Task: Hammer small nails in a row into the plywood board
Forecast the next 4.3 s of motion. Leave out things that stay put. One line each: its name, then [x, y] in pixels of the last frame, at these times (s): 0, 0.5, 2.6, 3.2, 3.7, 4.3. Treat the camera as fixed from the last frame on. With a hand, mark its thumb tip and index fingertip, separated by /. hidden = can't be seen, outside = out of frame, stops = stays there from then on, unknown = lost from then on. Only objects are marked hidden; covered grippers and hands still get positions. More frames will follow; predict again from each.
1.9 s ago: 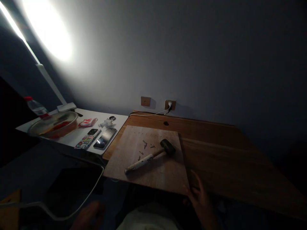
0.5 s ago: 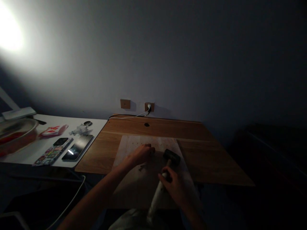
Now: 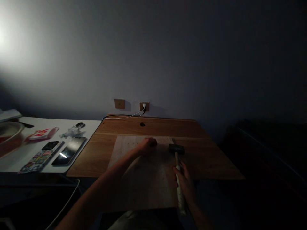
rubber mallet with pale handle: [178, 166] [179, 164] hidden [172, 156] stops
small nail: [155, 144] [164, 141] stops
left hand: [153, 147]/[155, 147] [160, 144]/[164, 142] [161, 144]/[164, 139] stops

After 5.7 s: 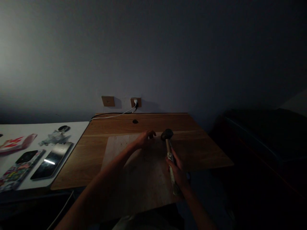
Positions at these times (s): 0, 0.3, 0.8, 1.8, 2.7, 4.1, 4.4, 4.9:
rubber mallet with pale handle: [170, 155] [169, 155] [169, 155] [161, 155] [161, 155] [162, 155] [161, 155] [158, 157]
small nail: hidden [150, 143] [150, 138] [153, 138] [153, 138] hidden hidden hidden
left hand: [152, 141]/[155, 137] [147, 150]/[148, 150] [146, 142]/[150, 142] [150, 141]/[153, 135] [150, 141]/[153, 135] [143, 141]/[146, 140] [144, 140]/[148, 140] [146, 142]/[148, 137]
right hand: [167, 157]/[169, 146] [166, 157]/[168, 146] [166, 157]/[168, 147] [158, 158]/[160, 146] [159, 160]/[160, 147] [161, 161]/[160, 146] [161, 161]/[160, 146] [157, 164]/[157, 147]

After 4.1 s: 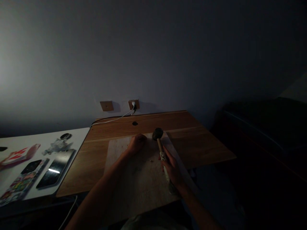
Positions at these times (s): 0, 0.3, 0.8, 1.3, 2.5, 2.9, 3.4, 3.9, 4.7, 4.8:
rubber mallet with pale handle: [163, 154] [162, 154] [159, 156] [157, 157] [162, 155] [161, 155] [161, 155] [156, 154] [151, 157] [151, 157]
left hand: [144, 142]/[147, 140] [144, 141]/[149, 141] [146, 142]/[148, 137] [145, 142]/[147, 136] [148, 164]/[154, 163] [141, 145]/[146, 143] [140, 144]/[142, 143] [139, 143]/[143, 137] stops
right hand: [162, 160]/[160, 146] [161, 160]/[160, 146] [158, 163]/[157, 147] [155, 163]/[154, 149] [161, 160]/[160, 147] [160, 161]/[161, 147] [160, 161]/[159, 147] [154, 159]/[154, 145] [150, 162]/[149, 148] [150, 162]/[149, 148]

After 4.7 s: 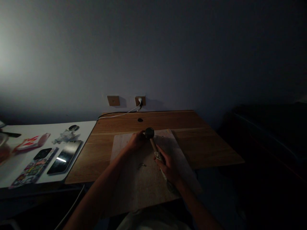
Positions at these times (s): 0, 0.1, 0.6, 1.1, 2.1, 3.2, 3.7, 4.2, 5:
rubber mallet with pale handle: [157, 153] [157, 153] [158, 153] [163, 151] [162, 152] [152, 155] [151, 155] [154, 154] [155, 153]
left hand: [145, 140]/[147, 132] [144, 140]/[147, 132] [144, 141]/[148, 132] [154, 164]/[161, 163] [137, 141]/[141, 138] [138, 142]/[141, 133] [138, 141]/[141, 133] [137, 148]/[140, 144] [135, 162]/[139, 163]
right hand: [156, 159]/[155, 145] [156, 159]/[155, 145] [156, 159]/[156, 145] [162, 154]/[162, 143] [160, 154]/[161, 144] [149, 158]/[149, 146] [149, 159]/[149, 147] [151, 157]/[152, 145] [151, 156]/[153, 144]

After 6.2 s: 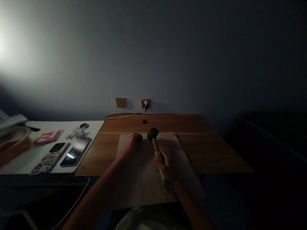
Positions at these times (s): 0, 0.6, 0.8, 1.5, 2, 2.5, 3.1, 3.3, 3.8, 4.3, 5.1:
rubber mallet with pale handle: [157, 153] [152, 154] [150, 155] [150, 156] [154, 153] [153, 154] [152, 153] [148, 153] [145, 155] [145, 155] [150, 152]
small nail: hidden hidden hidden hidden hidden [144, 156] [135, 140] [136, 139] [135, 139] [135, 139] [136, 141]
small nail: hidden hidden hidden hidden hidden hidden [139, 164] [139, 164] [139, 164] [139, 164] [140, 157]
left hand: [138, 141]/[142, 140] [139, 142]/[141, 137] [139, 142]/[141, 136] [139, 142]/[141, 137] [140, 149]/[142, 142] [142, 157]/[146, 158] [134, 143]/[137, 141] [134, 143]/[137, 139] [134, 142]/[136, 136] [134, 142]/[136, 137] [136, 161]/[140, 160]
right hand: [155, 157]/[156, 145] [150, 156]/[151, 144] [148, 158]/[149, 146] [147, 160]/[148, 147] [151, 156]/[152, 144] [150, 156]/[152, 145] [149, 156]/[150, 145] [145, 156]/[146, 144] [142, 159]/[143, 146] [143, 159]/[143, 146] [146, 155]/[148, 144]

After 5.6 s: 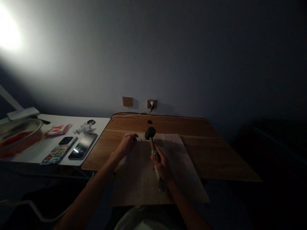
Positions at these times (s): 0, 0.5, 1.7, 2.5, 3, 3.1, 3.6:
rubber mallet with pale handle: [154, 153] [152, 154] [145, 155] [169, 168] [162, 167] [160, 167] [181, 165]
plywood board: [155, 165] [155, 165] [155, 165] [155, 165] [155, 165] [154, 167] [172, 165]
left hand: [134, 141]/[139, 138] [134, 142]/[138, 137] [134, 140]/[136, 135] [133, 147]/[134, 140] [123, 169]/[125, 161] [124, 170]/[126, 162] [145, 173]/[150, 164]
right hand: [151, 155]/[153, 144] [149, 156]/[151, 145] [142, 159]/[142, 146] [167, 167]/[164, 164] [156, 171]/[156, 169] [157, 174]/[155, 169] [201, 180]/[199, 170]

